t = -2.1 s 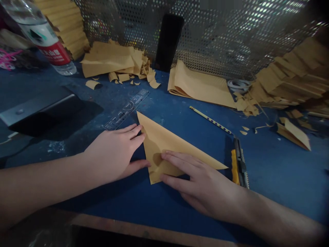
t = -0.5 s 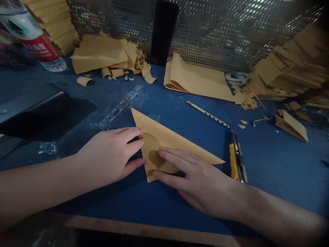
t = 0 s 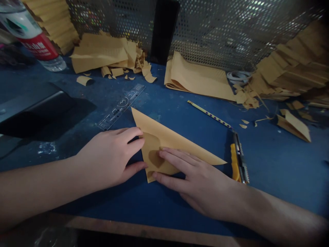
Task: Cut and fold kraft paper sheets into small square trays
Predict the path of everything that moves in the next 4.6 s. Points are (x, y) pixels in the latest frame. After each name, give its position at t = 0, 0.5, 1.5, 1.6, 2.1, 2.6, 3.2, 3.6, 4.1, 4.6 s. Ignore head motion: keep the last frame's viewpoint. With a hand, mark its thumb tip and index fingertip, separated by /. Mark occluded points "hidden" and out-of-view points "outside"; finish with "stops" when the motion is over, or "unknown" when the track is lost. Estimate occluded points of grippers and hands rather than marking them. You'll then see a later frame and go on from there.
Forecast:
left hand: (144, 160)/(143, 143) (144, 160)/(142, 144) (147, 166)/(141, 139) (148, 167)/(142, 136) (148, 170)/(143, 130) unknown

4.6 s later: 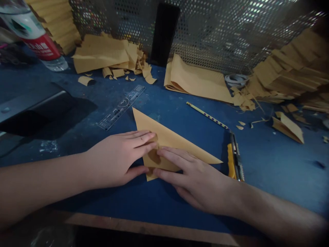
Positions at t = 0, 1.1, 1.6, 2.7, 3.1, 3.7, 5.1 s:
left hand: (150, 169)/(157, 144) (148, 168)/(161, 151) (145, 169)/(160, 150) (148, 167)/(157, 151) (147, 167)/(158, 151) (160, 151)/(154, 147) (178, 152)/(193, 153)
right hand: (175, 182)/(154, 172) (211, 202)/(199, 167) (216, 192)/(214, 162) (169, 212)/(163, 164) (181, 199)/(174, 162) (178, 199)/(173, 161) (203, 178)/(205, 153)

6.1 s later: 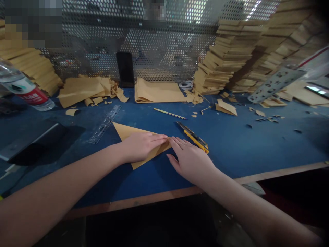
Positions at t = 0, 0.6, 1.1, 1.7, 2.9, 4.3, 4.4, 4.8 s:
triangular folded kraft paper: (141, 145) (141, 144) (141, 143) (139, 146) (138, 150) (140, 150) (139, 149) (137, 151)
left hand: (154, 145)/(167, 140) (152, 142)/(161, 138) (150, 143)/(155, 139) (148, 141)/(153, 137) (138, 141)/(143, 139) (141, 165)/(147, 147) (142, 166)/(146, 147) (120, 123)/(117, 116)
right hand: (170, 153)/(169, 138) (170, 152)/(169, 140) (169, 153)/(167, 140) (170, 154)/(169, 140) (156, 147)/(149, 131) (153, 161)/(146, 134) (150, 164)/(144, 135) (150, 152)/(145, 136)

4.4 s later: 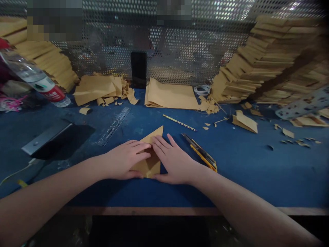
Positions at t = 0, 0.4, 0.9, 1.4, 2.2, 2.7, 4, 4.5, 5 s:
clear plastic stencil ruler: (114, 126) (114, 126) (117, 123) (146, 147) (152, 153) (155, 153) stops
left hand: (143, 176)/(150, 157) (127, 129)/(125, 121) (122, 124)/(116, 121) (152, 150)/(155, 142) (150, 155)/(158, 141) (151, 171)/(162, 141) (152, 171)/(160, 132) (148, 173)/(157, 137) unknown
right hand: (152, 176)/(150, 144) (153, 164)/(151, 144) (153, 163)/(150, 144) (156, 163)/(150, 144) (159, 166)/(154, 149) (160, 172)/(155, 148) (160, 172)/(157, 149) (159, 174)/(157, 150) (159, 173)/(156, 148)

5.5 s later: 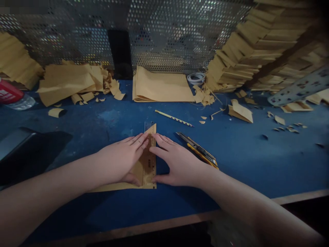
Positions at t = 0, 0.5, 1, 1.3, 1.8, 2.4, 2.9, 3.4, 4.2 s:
right hand: (153, 180)/(148, 149) (153, 181)/(150, 140) (150, 168)/(151, 133) (149, 178)/(148, 131) (149, 180)/(149, 132) unknown

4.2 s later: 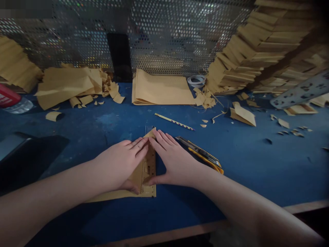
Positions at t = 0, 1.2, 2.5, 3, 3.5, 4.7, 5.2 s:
left hand: (139, 194)/(149, 145) (141, 192)/(150, 145) (148, 184)/(149, 145) (151, 179)/(150, 143) (150, 179)/(147, 148) (151, 184)/(151, 145) (150, 184)/(153, 143)

